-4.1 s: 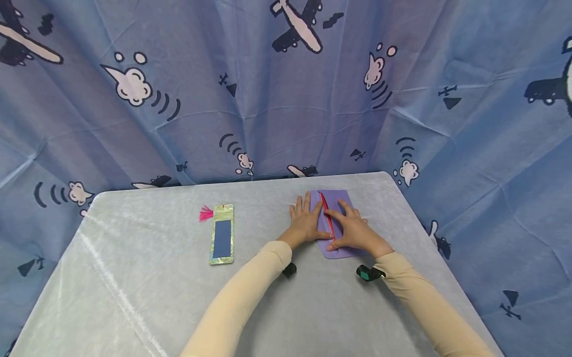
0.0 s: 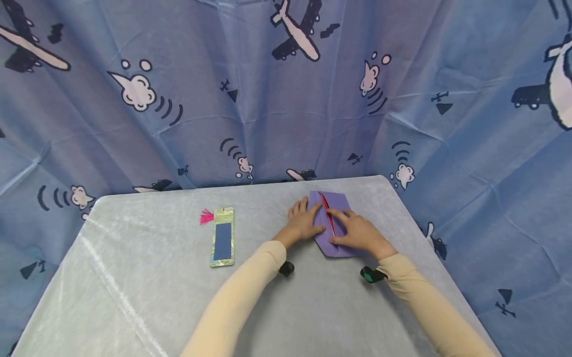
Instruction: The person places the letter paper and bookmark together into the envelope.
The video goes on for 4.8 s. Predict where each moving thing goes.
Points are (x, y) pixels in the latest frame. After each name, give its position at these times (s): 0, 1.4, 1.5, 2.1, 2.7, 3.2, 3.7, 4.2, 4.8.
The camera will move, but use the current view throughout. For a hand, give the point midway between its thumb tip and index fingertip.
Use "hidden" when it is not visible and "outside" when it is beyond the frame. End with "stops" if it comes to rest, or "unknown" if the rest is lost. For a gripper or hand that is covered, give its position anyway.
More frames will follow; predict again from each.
left hand: (333, 214) (234, 219) (231, 222) (232, 227) (234, 229) (234, 230) (235, 229) (235, 234) (233, 229)

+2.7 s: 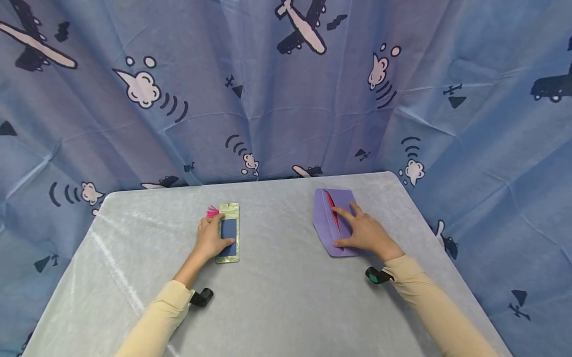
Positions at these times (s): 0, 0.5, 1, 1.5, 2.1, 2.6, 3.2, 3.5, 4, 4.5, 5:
green and blue bookmark with pink tassel: (229, 233) (229, 233) (229, 233) (229, 232) (226, 232) (230, 232) (245, 219) (250, 219) (267, 221) (288, 224) (299, 223)
left hand: (239, 226) (240, 227) (240, 226) (241, 231) (238, 226) (239, 225) (254, 214) (260, 212) (275, 211) (295, 213) (304, 211)

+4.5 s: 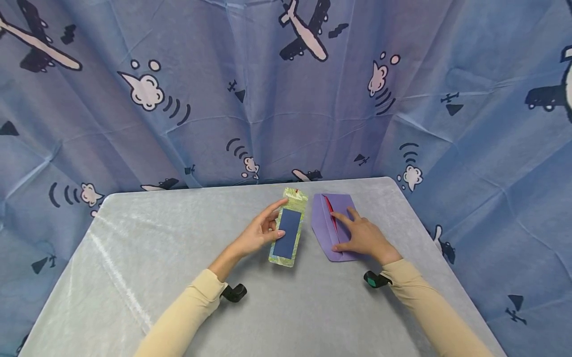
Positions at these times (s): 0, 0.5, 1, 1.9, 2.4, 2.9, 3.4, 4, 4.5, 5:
green and blue bookmark with pink tassel: (289, 227) (299, 226) (309, 228) (317, 230) (320, 228) (321, 226) (323, 223) stops
left hand: (296, 216) (304, 214) (316, 217) (324, 218) (326, 217) (327, 214) (329, 212) stops

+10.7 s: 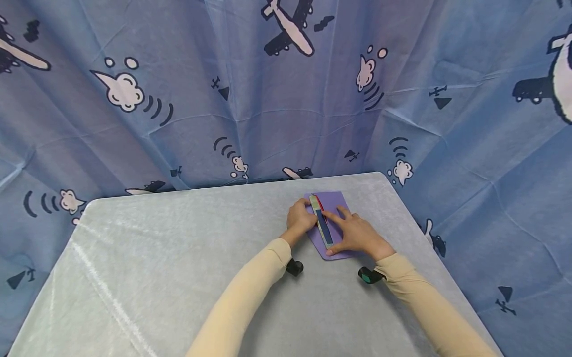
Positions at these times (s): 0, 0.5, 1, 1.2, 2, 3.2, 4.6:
left hand: (322, 210) (324, 210) (327, 209) (328, 209) (331, 220) (332, 222) (336, 224)

